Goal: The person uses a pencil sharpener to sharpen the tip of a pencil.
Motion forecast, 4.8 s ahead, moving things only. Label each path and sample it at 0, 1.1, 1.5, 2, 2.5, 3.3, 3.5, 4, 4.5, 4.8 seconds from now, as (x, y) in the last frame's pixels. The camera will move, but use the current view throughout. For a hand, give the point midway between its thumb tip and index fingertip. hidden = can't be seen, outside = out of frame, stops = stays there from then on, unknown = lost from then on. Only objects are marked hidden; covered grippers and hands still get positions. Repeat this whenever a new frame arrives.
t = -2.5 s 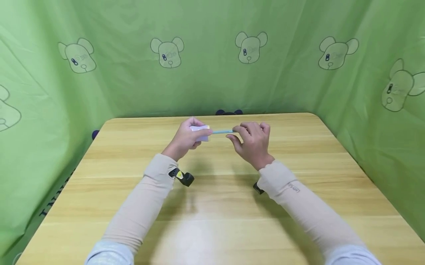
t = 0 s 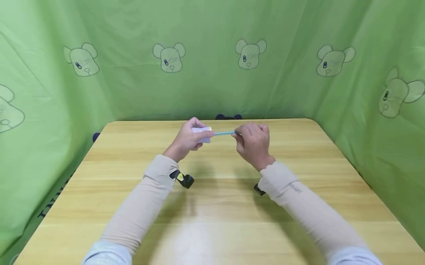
right hand: (245, 130) (246, 132) (241, 141) (247, 133) (247, 135) (247, 132) (249, 133) (248, 133) (246, 133) (244, 136)

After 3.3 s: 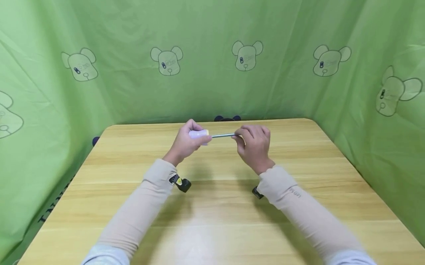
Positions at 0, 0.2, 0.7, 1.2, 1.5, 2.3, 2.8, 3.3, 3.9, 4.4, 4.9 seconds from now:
right hand: (244, 133) (247, 134) (245, 134) (243, 134) (242, 137) (239, 139) (243, 132) (245, 139) (244, 143) (239, 135) (235, 143)

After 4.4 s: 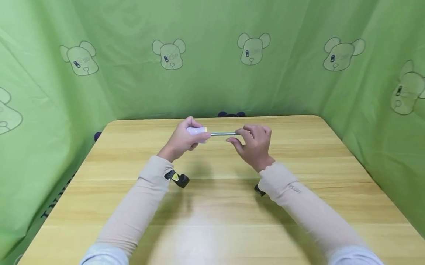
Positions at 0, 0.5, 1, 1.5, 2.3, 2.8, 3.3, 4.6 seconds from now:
purple pencil sharpener with yellow top: (197, 133) (197, 136) (198, 133) (200, 135) (204, 139) (197, 136) stops
blue pencil: (232, 133) (230, 138) (232, 131) (233, 135) (236, 141) (230, 134) (230, 139) (230, 138)
right hand: (244, 134) (240, 142) (244, 130) (243, 133) (245, 142) (240, 133) (237, 140) (240, 136)

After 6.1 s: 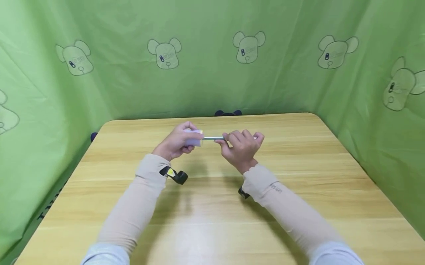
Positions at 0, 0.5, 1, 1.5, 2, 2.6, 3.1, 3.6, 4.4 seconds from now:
right hand: (232, 135) (234, 140) (234, 135) (234, 142) (232, 142) (232, 137) (232, 138) (233, 138) (240, 138)

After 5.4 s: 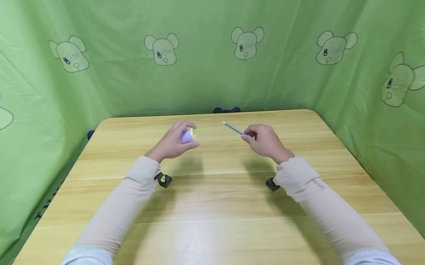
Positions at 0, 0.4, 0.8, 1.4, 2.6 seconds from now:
purple pencil sharpener with yellow top: (188, 136) (185, 139) (186, 143) (186, 153) (188, 162)
blue pencil: (246, 136) (252, 139) (258, 146) (257, 156) (253, 166)
left hand: (208, 135) (203, 139) (203, 142) (201, 152) (201, 159)
right hand: (253, 137) (258, 137) (264, 140) (264, 149) (260, 160)

